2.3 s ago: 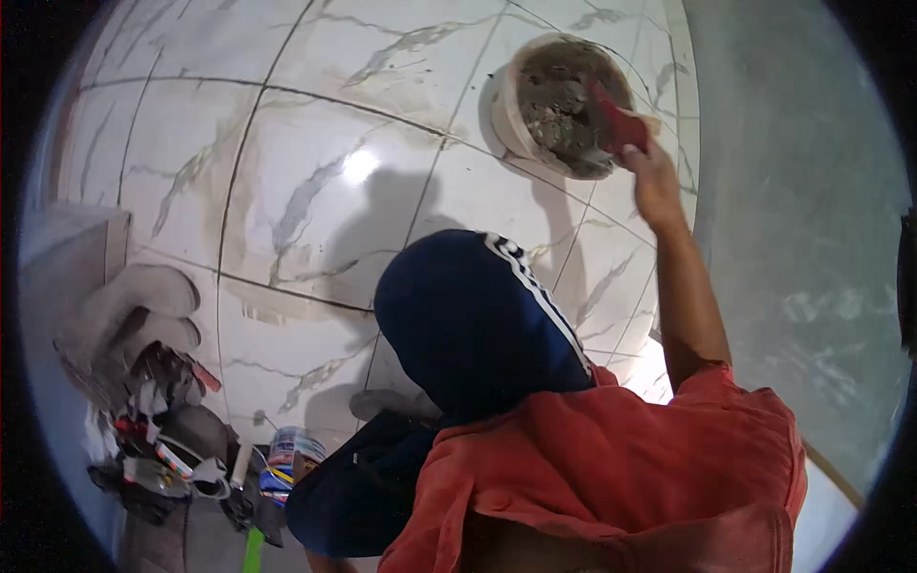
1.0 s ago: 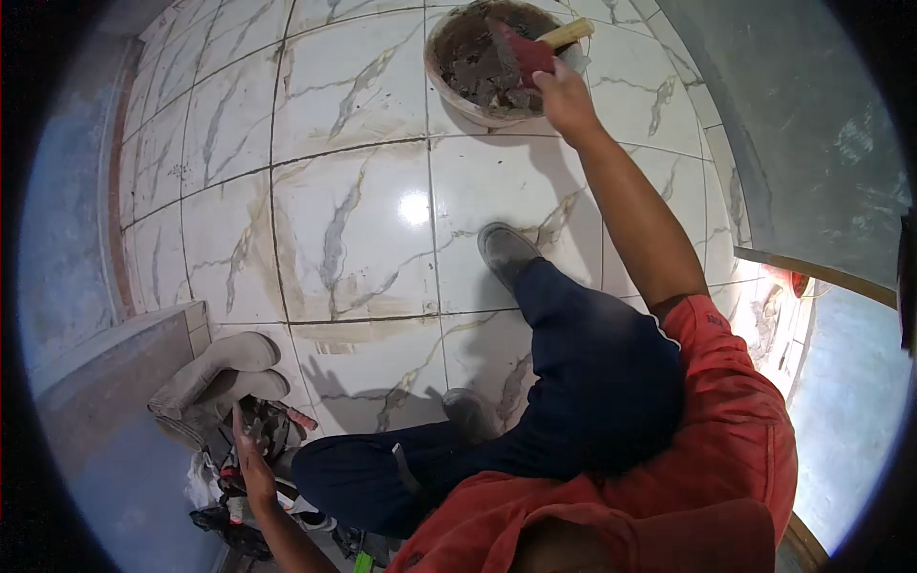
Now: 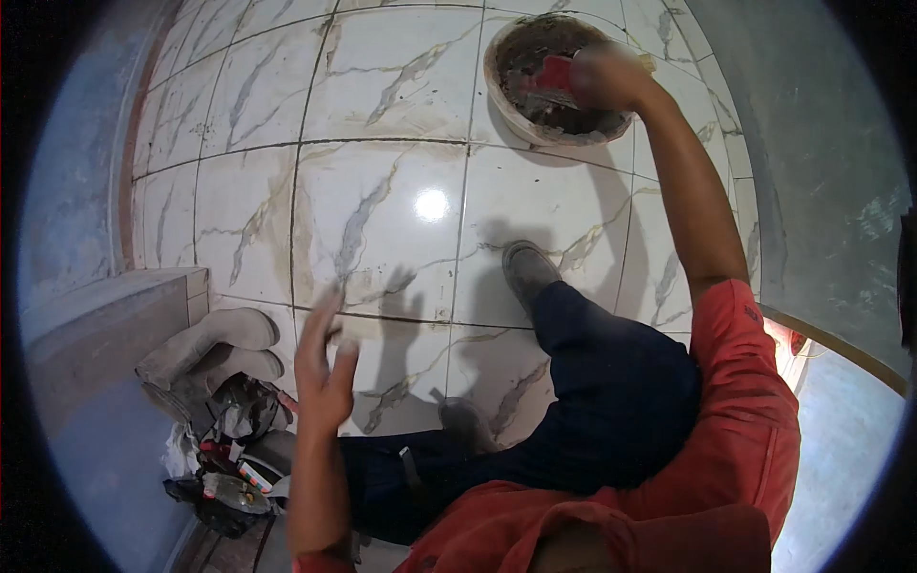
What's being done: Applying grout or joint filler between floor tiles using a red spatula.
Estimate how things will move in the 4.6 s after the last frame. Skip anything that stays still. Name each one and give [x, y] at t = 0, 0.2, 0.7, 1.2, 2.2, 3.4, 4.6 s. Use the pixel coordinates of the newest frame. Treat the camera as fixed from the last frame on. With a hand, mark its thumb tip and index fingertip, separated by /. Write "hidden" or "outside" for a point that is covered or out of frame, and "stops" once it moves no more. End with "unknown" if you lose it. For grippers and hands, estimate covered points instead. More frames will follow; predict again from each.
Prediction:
red plastic spatula: [552, 77] [530, 95] [515, 67] [489, 74] [358, 178] [478, 83] [510, 76]
trowel with light wooden handle: [643, 63] [643, 63] [582, 60] [614, 52] [582, 61] stops
left hand: [354, 336]/[338, 290] [512, 134]/[493, 68] [505, 49]/[492, 46] [477, 78]/[480, 71] [346, 204]/[339, 184] [468, 86]/[455, 70] [488, 74]/[490, 62]
right hand: [580, 81]/[577, 72] [556, 81]/[555, 72] [591, 63]/[588, 58] [639, 67]/[641, 68] [553, 124]/[556, 120] [568, 69]/[559, 53] [570, 59]/[562, 37]

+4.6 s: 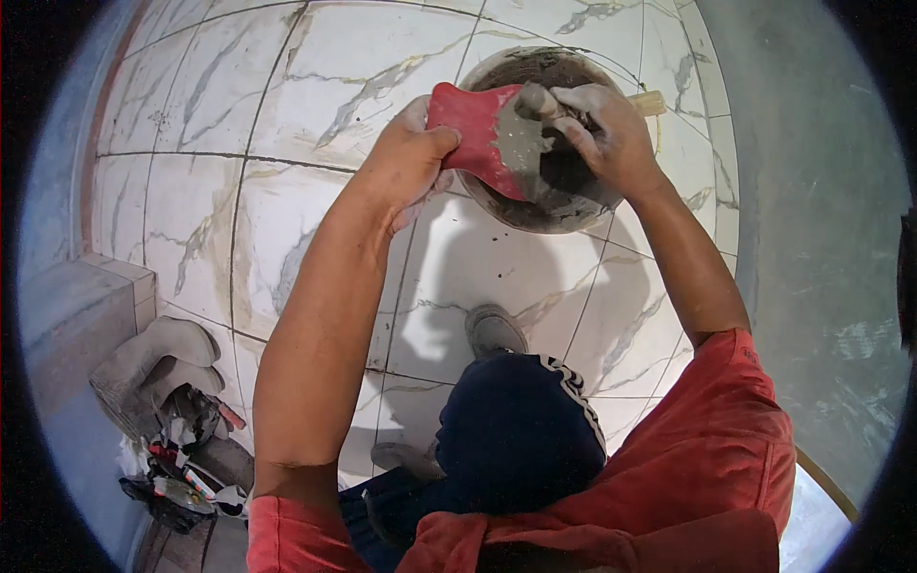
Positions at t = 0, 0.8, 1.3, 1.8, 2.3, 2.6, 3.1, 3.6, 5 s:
red plastic spatula: [484, 136] [496, 124] [502, 125] [454, 143] [458, 150] [461, 151] [469, 144] [460, 140] [471, 111]
mortar-covered metal putty knife: [542, 106] [564, 111] [561, 104] [604, 115] [609, 161] [616, 180] [606, 195] [600, 197] [574, 198]
left hand: [454, 133]/[463, 110] [470, 120]/[474, 96] [483, 121]/[482, 91] [435, 152]/[433, 127] [440, 163]/[438, 145] [444, 166]/[438, 145] [450, 162]/[444, 140] [442, 156]/[438, 130] [455, 141]/[434, 115]
right hand: [568, 121]/[565, 92] [573, 116]/[571, 90] [567, 112]/[571, 85] [649, 115]/[668, 83] [651, 163]/[671, 129] [657, 191]/[672, 170] [657, 232]/[661, 198] [646, 224]/[649, 199] [591, 237]/[593, 218]

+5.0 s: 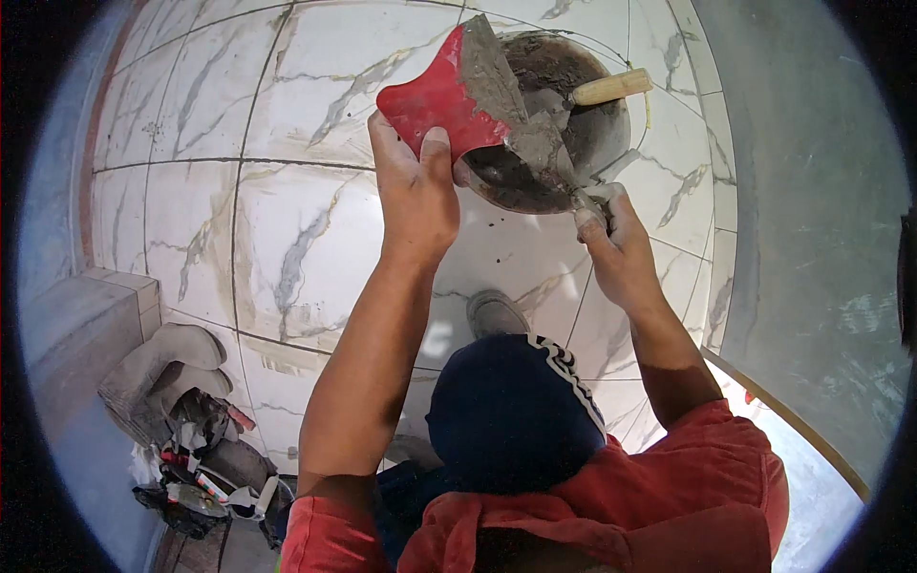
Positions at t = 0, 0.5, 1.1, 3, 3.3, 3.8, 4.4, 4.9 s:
red plastic spatula: [453, 97] [466, 102] [479, 107] [477, 148] [479, 146] [463, 143] [524, 161] [489, 186]
mortar-covered metal putty knife: [563, 178] [559, 176] [557, 177] [620, 134] [602, 179] [596, 183] [588, 202] [589, 193]
left hand: [439, 127]/[418, 104] [450, 133]/[434, 110] [451, 139]/[443, 110] [443, 159]/[443, 123] [444, 154]/[446, 116] [431, 155]/[430, 115] [461, 182]/[485, 150] [435, 231]/[472, 203]
right hand: [582, 215]/[584, 196] [574, 212]/[574, 198] [571, 209]/[566, 193] [635, 184]/[625, 175] [645, 217]/[638, 202] [646, 214]/[644, 203] [620, 221]/[615, 216] [625, 215]/[611, 217]

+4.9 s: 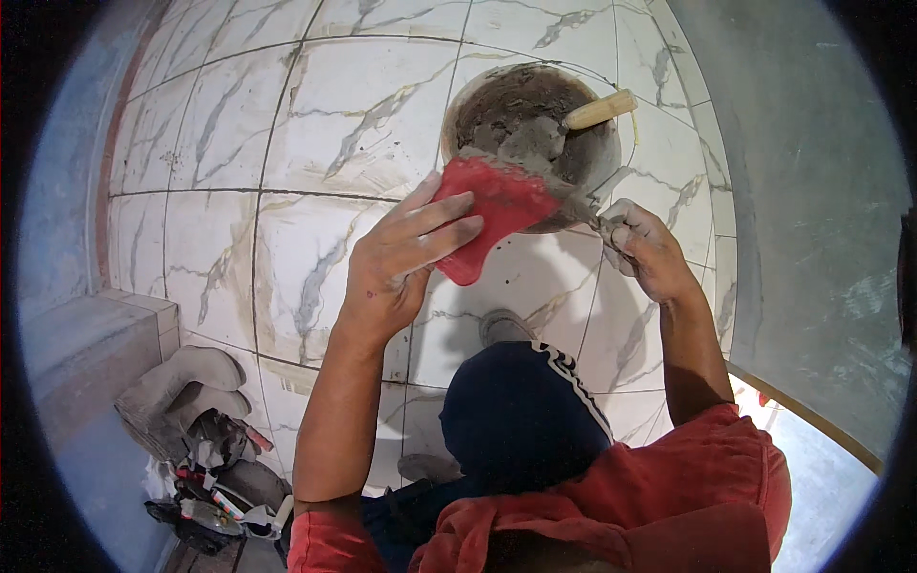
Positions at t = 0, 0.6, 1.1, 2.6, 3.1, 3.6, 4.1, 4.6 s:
red plastic spatula: [490, 208] [419, 154] [490, 139] [530, 149] [517, 156] [536, 140] outside hidden
mortar-covered metal putty knife: [582, 209] [564, 206] [612, 190] [661, 231] [673, 239] [688, 243] [871, 298] hidden
left hand: [445, 250]/[476, 224] [389, 193]/[392, 165] [450, 142]/[450, 138] [515, 148]/[515, 123] [495, 146]/[492, 144] [508, 140]/[498, 135] [279, 43]/[272, 80] unknown
right hand: [615, 226]/[604, 230] [608, 235]/[605, 236] [625, 237]/[610, 232] [652, 266]/[662, 244] [667, 272]/[675, 255] [675, 280]/[687, 270] [865, 369]/[864, 354] unknown

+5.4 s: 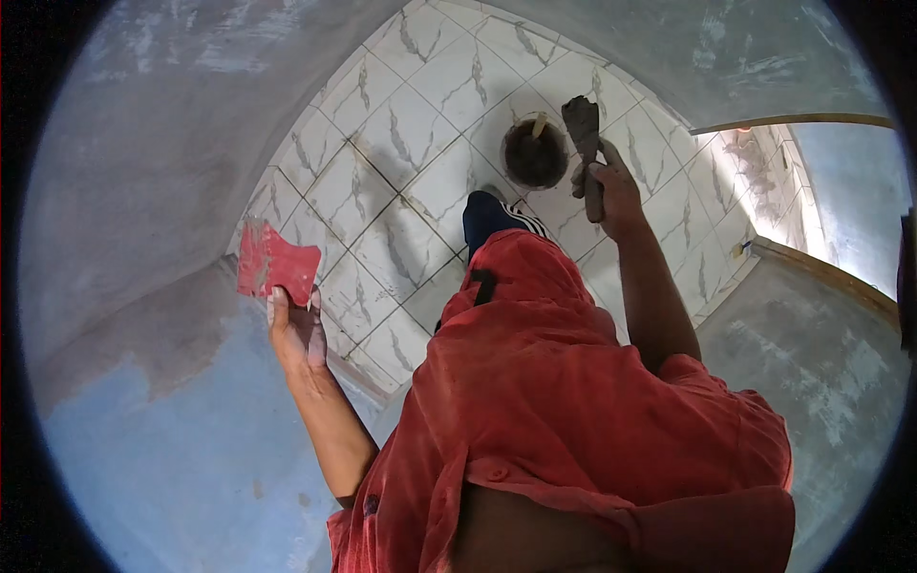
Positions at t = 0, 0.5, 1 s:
red plastic spatula: [277, 265] [260, 279] [272, 188]
mortar-covered metal putty knife: [587, 152] [516, 174] [482, 241]
left hand: [281, 302]/[280, 286] [259, 301]/[260, 285] [257, 208]/[266, 189]
right hand: [588, 180]/[578, 152] [526, 189]/[512, 164] [478, 257]/[481, 232]

